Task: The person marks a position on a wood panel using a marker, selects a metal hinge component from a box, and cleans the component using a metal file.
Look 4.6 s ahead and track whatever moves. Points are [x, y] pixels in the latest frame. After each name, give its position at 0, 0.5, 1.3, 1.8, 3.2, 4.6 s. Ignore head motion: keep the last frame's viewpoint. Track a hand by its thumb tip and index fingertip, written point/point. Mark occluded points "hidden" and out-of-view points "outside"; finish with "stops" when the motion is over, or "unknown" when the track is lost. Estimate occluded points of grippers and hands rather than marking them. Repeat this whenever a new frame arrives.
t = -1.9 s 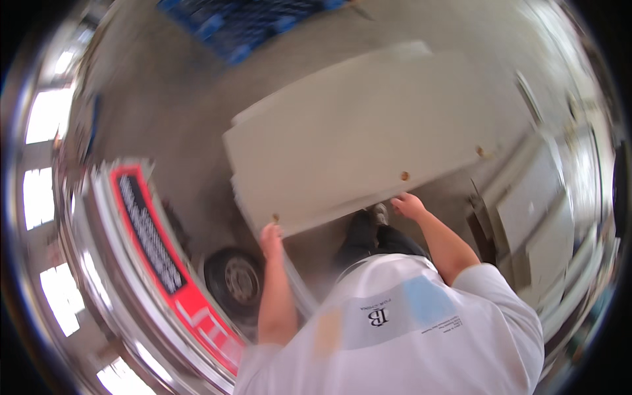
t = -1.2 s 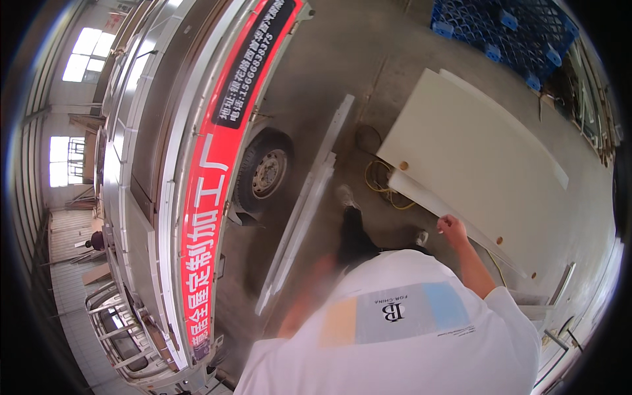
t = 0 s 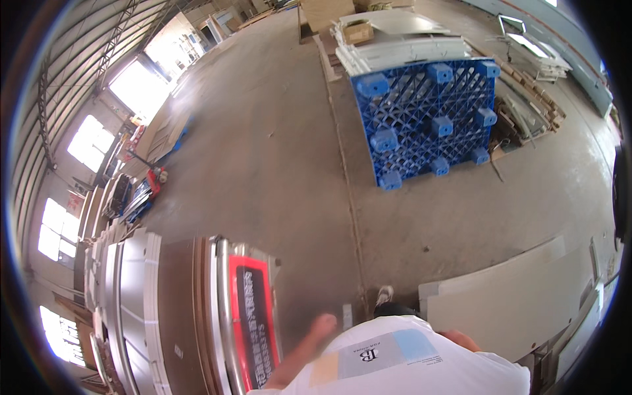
taped cardboard box: [357, 32] [357, 32] [359, 39] [447, 258] hidden [553, 302]
left hand: [330, 324]/[331, 323] [342, 153]/[343, 153] [344, 44]/[340, 43] [422, 235]/[426, 235] outside [537, 324]/[541, 316]
right hand: [436, 339]/[434, 337] [432, 281]/[429, 286] [349, 283]/[345, 289] [339, 332]/[339, 331] outside [557, 371]/[556, 368]

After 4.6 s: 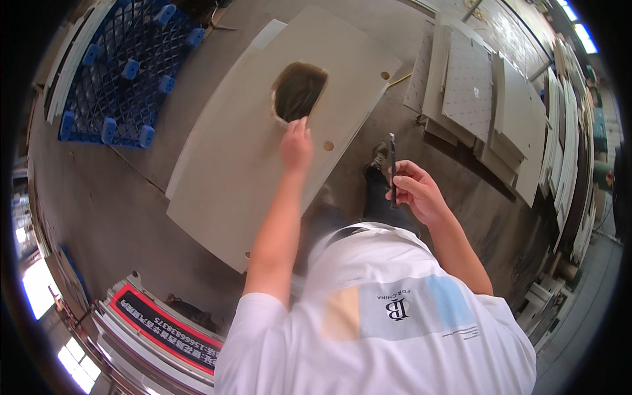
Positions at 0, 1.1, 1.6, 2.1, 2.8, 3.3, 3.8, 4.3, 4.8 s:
taped cardboard box: [299, 93] [313, 70] stops
thin black metal file: [393, 171] [340, 141] [325, 142] [281, 156] [285, 155] [303, 161] [342, 124] [339, 119] [338, 119]
beige wax repair stick: hidden hidden hidden hidden hidden [365, 70] [397, 100] [396, 86] [398, 81]
left hand: [308, 130]/[304, 118] [344, 132]/[355, 137] [323, 142]/[338, 144] [281, 149]/[291, 154] [287, 147]/[296, 151] [310, 155]/[316, 163] [356, 121]/[355, 130] [350, 115]/[348, 126] [349, 115]/[348, 127]
right hand: [398, 176]/[394, 171] [363, 128]/[371, 131] [346, 136]/[363, 138] [387, 163]/[378, 156] [316, 68]/[326, 65] [376, 73]/[383, 72] [391, 107]/[389, 105] [397, 87]/[392, 86] [399, 81]/[395, 81]

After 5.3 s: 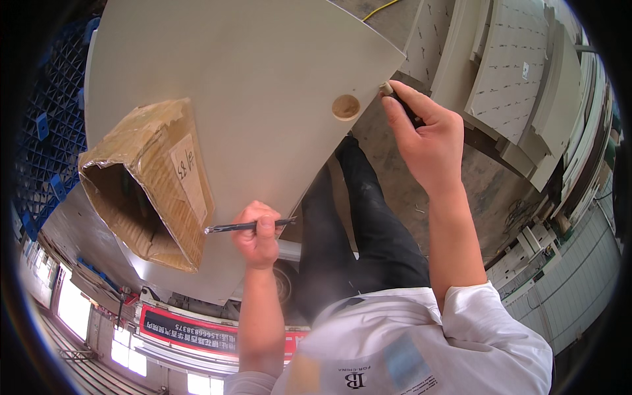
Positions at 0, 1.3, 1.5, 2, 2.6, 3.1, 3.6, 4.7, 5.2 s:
taped cardboard box: [148, 184] [148, 184] [148, 184] [148, 184] [158, 190] [169, 181] [170, 182] [172, 180] [174, 176]
thin black metal file: [250, 226] [247, 223] [248, 222] [248, 222] [280, 209] hidden hidden hidden [313, 216]
beige wax repair stick: [397, 99] [417, 92] [412, 96] [397, 110] [394, 132] [181, 283] [203, 259] [273, 212] [287, 178]
left hand: [268, 216]/[273, 221] [261, 213]/[268, 220] [262, 212]/[268, 219] [263, 213]/[270, 219] [297, 202]/[296, 211] [314, 211]/[310, 197] [317, 217]/[311, 190] [323, 214]/[317, 199] [318, 215]/[312, 219]
right hand: [389, 102]/[388, 85] [381, 82]/[383, 83] [374, 88]/[380, 86] [366, 100]/[369, 106] [396, 125]/[379, 111] [209, 308]/[186, 316] [225, 273]/[203, 274] [183, 215]/[134, 170] [188, 192]/[144, 151]

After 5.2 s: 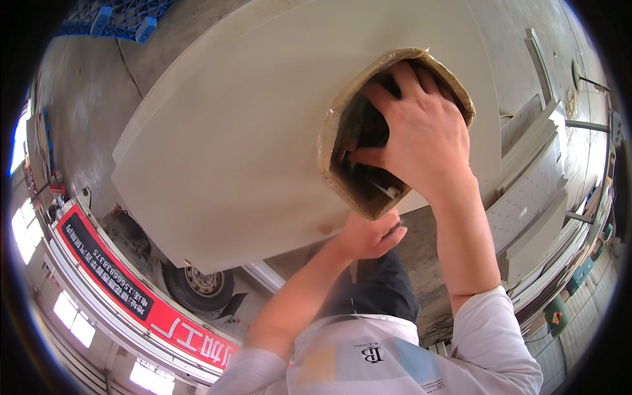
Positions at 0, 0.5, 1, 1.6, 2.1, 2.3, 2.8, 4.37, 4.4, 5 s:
taped cardboard box: [385, 128] [391, 134] [405, 154] [408, 119] [436, 141] [436, 152] [390, 137] [345, 111] stops
thin black metal file: [393, 229] [320, 145] [280, 187] [309, 170] [339, 204] [334, 201] [301, 182] [348, 219] stops
beige wax repair stick: [391, 193] hidden hidden [416, 215] [407, 218] [404, 219] [394, 222] [395, 207] stops
beige wax repair stick: hidden hidden hidden hidden hidden hidden [464, 206] [476, 193] [476, 192] [481, 193]
left hand: [400, 230]/[388, 231] [358, 183]/[339, 153] [347, 208]/[330, 162] [365, 193]/[351, 157] [381, 211]/[366, 174] [374, 217]/[361, 175] [353, 190]/[334, 167] [363, 221]/[355, 226] stops
right hand: [366, 146]/[376, 86] [375, 169]/[377, 130] [434, 272]/[442, 278] [432, 235]/[447, 225] [400, 182]/[424, 144] [401, 199]/[416, 174] [495, 203]/[486, 185] [474, 189]/[474, 182] [474, 188]/[474, 182] [480, 187]/[485, 182]

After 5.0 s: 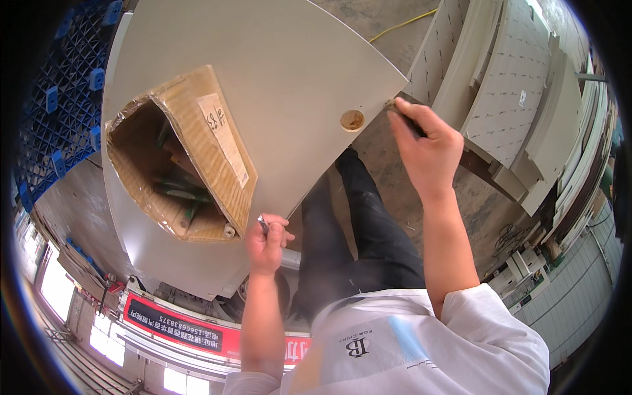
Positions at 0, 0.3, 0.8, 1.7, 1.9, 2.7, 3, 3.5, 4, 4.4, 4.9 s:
beige wax repair stick: [407, 118] [414, 119] [398, 120] [394, 124] [399, 122] [401, 117] [400, 117] [395, 122] [402, 115] [396, 124] [406, 113]
right hand: [401, 112]/[405, 101] [403, 116]/[407, 108] [388, 118]/[393, 113] [387, 117]/[393, 113] [389, 117]/[393, 115] [390, 114]/[394, 112] [390, 112]/[394, 110] [386, 117]/[390, 116] [392, 113]/[394, 110] [390, 116]/[393, 114] [394, 111]/[397, 109]

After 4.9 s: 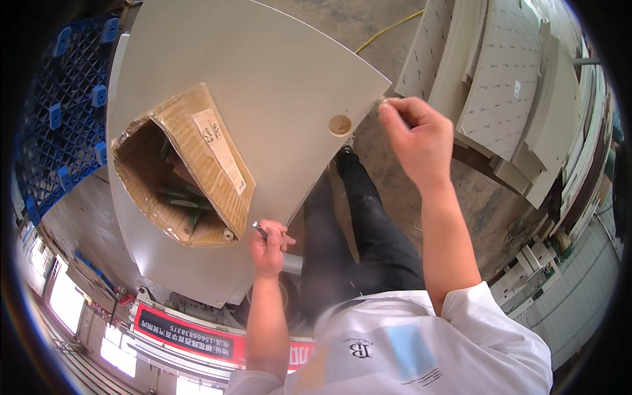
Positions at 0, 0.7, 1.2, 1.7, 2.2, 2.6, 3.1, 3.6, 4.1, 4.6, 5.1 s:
thin black metal file: [262, 231] [341, 188] [385, 187] [396, 168] [430, 105] [414, 98] [418, 82] [426, 94] [442, 79] [442, 84] [444, 88]
beige wax repair stick: [395, 114] [405, 189] [410, 185] [445, 189] [428, 118] [412, 107] [417, 93] [425, 103] [444, 89] [444, 93] [444, 94]
left hand: [272, 228]/[282, 232] [331, 209]/[349, 217] [341, 199]/[376, 210] [362, 205]/[365, 205] [305, 191]/[304, 205] [299, 194]/[297, 208] [299, 195]/[296, 209] stops
right hand: [382, 112]/[386, 111] [377, 186]/[376, 177] [396, 170]/[391, 158] [408, 173]/[417, 150] [391, 115]/[393, 114] [379, 102]/[385, 105] [386, 89]/[392, 93] [389, 99]/[395, 100] [409, 78]/[413, 84] [407, 84]/[410, 85] [409, 84]/[411, 83]

